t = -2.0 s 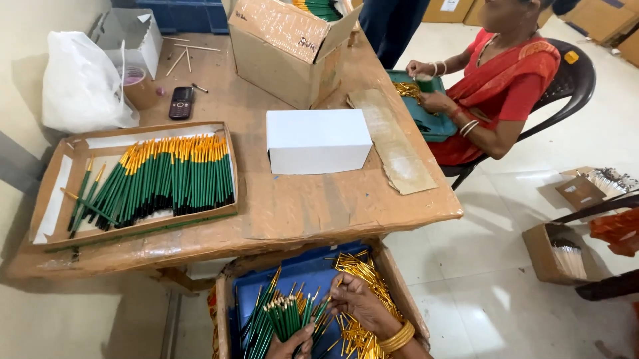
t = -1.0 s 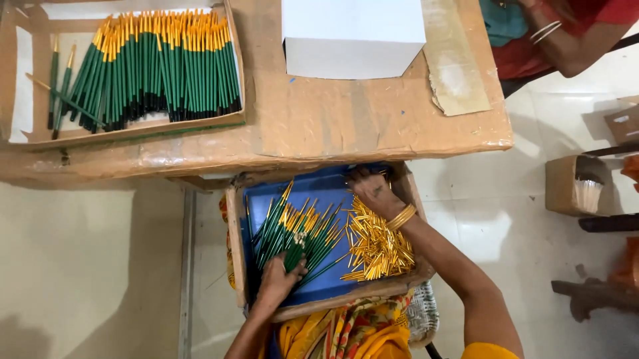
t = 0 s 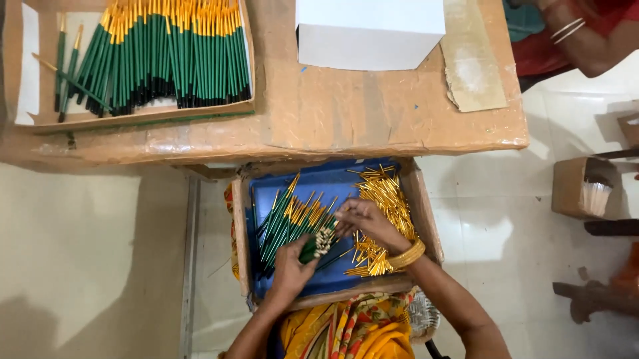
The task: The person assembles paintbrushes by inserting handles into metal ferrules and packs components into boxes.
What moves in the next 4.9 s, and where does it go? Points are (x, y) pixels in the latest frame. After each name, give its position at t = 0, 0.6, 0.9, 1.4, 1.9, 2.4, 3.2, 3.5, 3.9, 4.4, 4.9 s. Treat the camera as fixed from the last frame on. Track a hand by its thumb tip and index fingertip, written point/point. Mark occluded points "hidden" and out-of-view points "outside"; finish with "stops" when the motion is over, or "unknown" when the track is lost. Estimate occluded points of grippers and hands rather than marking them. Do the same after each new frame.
bundle of green brush handles: (313, 246) (280, 234) (286, 235) (300, 247) (285, 241) (274, 239) (277, 238) (275, 243) (276, 250) (302, 231) (316, 254)
gold metal ferrule: hidden hidden hidden hidden hidden (355, 179) (348, 81) (383, 6) (358, 146) (347, 213) (340, 229)
left hand: (321, 253)/(317, 240) (303, 241)/(302, 229) (308, 241)/(312, 233) (309, 248)/(304, 240) (294, 253)/(295, 246) (294, 248)/(292, 239) (295, 246)/(293, 243) (294, 250)/(293, 244) (299, 251)/(298, 242) (320, 245)/(324, 243) (323, 262)/(319, 248)
right hand: (339, 215)/(339, 219) (336, 191)/(337, 192) (344, 200)/(343, 203) (333, 214)/(336, 222) (358, 194)/(357, 184) (360, 196)/(355, 188) (362, 33)/(374, 23) (375, 18)/(373, 5) (331, 205)/(337, 198) (358, 205)/(358, 207) (347, 229)/(346, 231)

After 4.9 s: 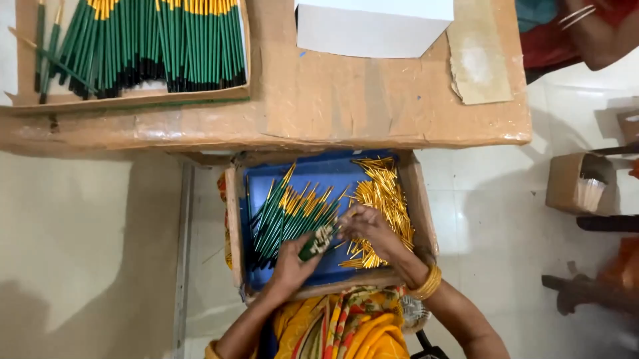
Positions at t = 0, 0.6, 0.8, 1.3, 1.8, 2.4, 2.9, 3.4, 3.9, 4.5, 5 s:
bundle of green brush handles: (313, 244) (282, 227) (291, 221) (311, 241) (281, 231) (308, 218) (308, 239) (287, 228) (303, 232) (291, 242) (303, 221)
gold metal ferrule: hidden hidden (344, 198) (337, 215) hidden hidden hidden hidden hidden hidden hidden
gold metal ferrule: hidden hidden hidden hidden hidden hidden hidden (344, 182) (333, 212) hidden hidden
left hand: (321, 252)/(317, 238) (303, 234)/(305, 223) (312, 230)/(318, 223) (317, 249)/(316, 232) (292, 240)/(294, 233) (326, 229)/(330, 221) (312, 244)/(306, 228) (306, 234)/(306, 228) (320, 242)/(320, 236) (303, 248)/(305, 243) (324, 235)/(327, 225)
right hand: (346, 220)/(345, 222) (353, 178)/(353, 170) (351, 189)/(348, 189) (340, 209)/(340, 213) (371, 162)/(365, 152) (363, 194)/(360, 194) (337, 195)/(338, 191) (341, 182)/(340, 179) (335, 208)/(336, 213) (367, 179)/(368, 171) (359, 193)/(357, 194)

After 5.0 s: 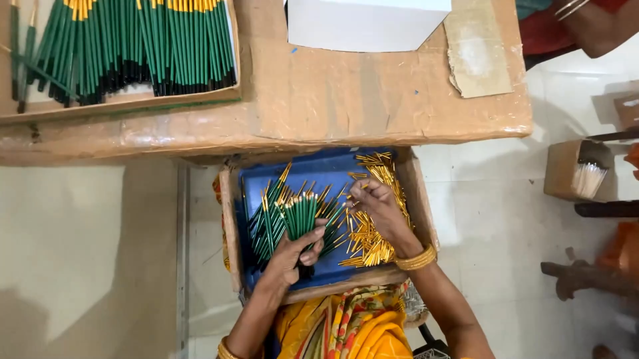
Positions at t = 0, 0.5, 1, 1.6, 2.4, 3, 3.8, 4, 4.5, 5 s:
bundle of green brush handles: (300, 218) (312, 241) (291, 236) (303, 218) (289, 226) (306, 228) (287, 221) (295, 222) (306, 238) (284, 239)
left hand: (320, 232)/(324, 222) (315, 248)/(314, 232) (292, 248)/(289, 236) (321, 230)/(326, 223) (306, 232)/(309, 226) (321, 235)/(322, 228) (305, 230)/(311, 222) (312, 232)/(319, 224) (300, 251)/(304, 223) (287, 246)/(284, 231)
right hand: (356, 189)/(354, 190) (340, 208)/(339, 213) (356, 167)/(358, 152) (350, 197)/(348, 198) (360, 167)/(357, 159) (341, 202)/(341, 205) (338, 190)/(335, 192) (349, 192)/(347, 195) (349, 182)/(351, 179) (363, 174)/(358, 167)

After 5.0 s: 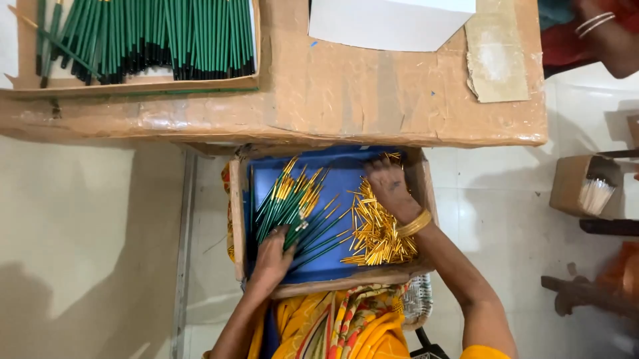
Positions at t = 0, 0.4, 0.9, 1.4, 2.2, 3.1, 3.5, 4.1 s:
bundle of green brush handles: (292, 235) (301, 219) (311, 231) (288, 227) (286, 223) (311, 236) (296, 240) (306, 224)
gold metal ferrule: hidden (351, 192) (343, 206) hidden hidden hidden hidden hidden
left hand: (294, 243)/(291, 227) (318, 231)/(322, 220) (324, 238)/(324, 223) (298, 235)/(299, 233) (305, 230)/(308, 219) (305, 245)/(309, 224) (302, 247)/(300, 242) (324, 234)/(330, 226)
right hand: (373, 175)/(369, 168) (359, 186)/(357, 186) (351, 197)/(349, 200) (355, 171)/(351, 164) (346, 184)/(346, 181) (349, 217)/(352, 208) (366, 180)/(369, 178) (355, 195)/(354, 199)

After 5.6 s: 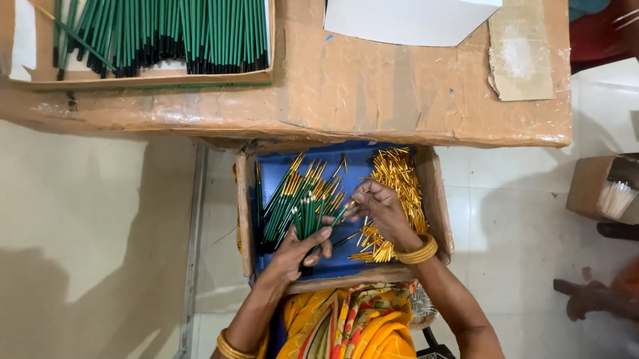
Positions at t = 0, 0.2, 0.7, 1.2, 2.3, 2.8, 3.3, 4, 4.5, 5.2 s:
bundle of green brush handles: (310, 219) (316, 230) (294, 236) (311, 216) (300, 215) (317, 212) (293, 240) (316, 222) (302, 230) (321, 209)
left hand: (326, 230)/(332, 221) (332, 235)/(334, 225) (302, 239)/(306, 234) (324, 225)/(331, 216) (316, 226)/(320, 211) (336, 224)/(340, 218) (303, 242)/(307, 236) (334, 231)/(335, 220) (310, 239)/(314, 233) (334, 220)/(342, 213)
right hand: (359, 195)/(356, 197) (350, 202)/(348, 208) (347, 163)/(345, 159) (357, 186)/(356, 187) (385, 150)/(388, 146) (358, 191)/(360, 195) (367, 182)/(363, 174) (354, 195)/(357, 197) (362, 157)/(368, 162) (370, 182)/(367, 185)

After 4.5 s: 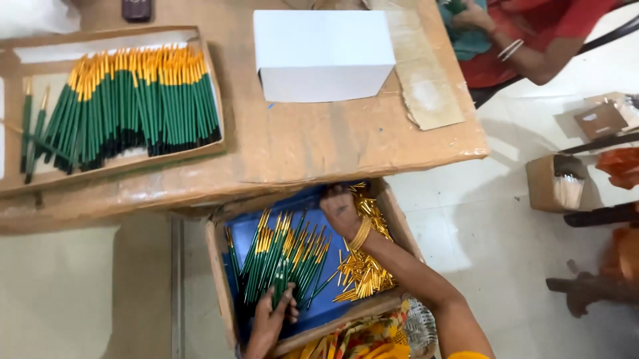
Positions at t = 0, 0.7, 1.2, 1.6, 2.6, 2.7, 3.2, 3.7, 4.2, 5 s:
bundle of green brush handles: (280, 284) (289, 260) (302, 272) (280, 279) (282, 267) (286, 265) (294, 266) (270, 273) (274, 272) (293, 269)
gold metal ferrule: hidden hidden hidden hidden hidden (345, 212) (328, 248) hidden hidden hidden
left hand: (289, 292)/(292, 285) (303, 267)/(310, 258) (300, 283)/(297, 258) (286, 283)/(292, 277) (296, 274)/(300, 262) (299, 271)/(307, 260) (312, 275)/(315, 266) (278, 285)/(283, 278) (279, 281)/(276, 276) (303, 278)/(310, 271)
right hand: (320, 202)/(326, 206) (330, 224)/(328, 228) (320, 239)/(320, 241) (335, 209)/(332, 194) (343, 208)/(345, 204) (340, 211)/(339, 209) (328, 239)/(329, 243) (334, 207)/(334, 205) (342, 221)/(339, 217) (331, 236)/(334, 239)

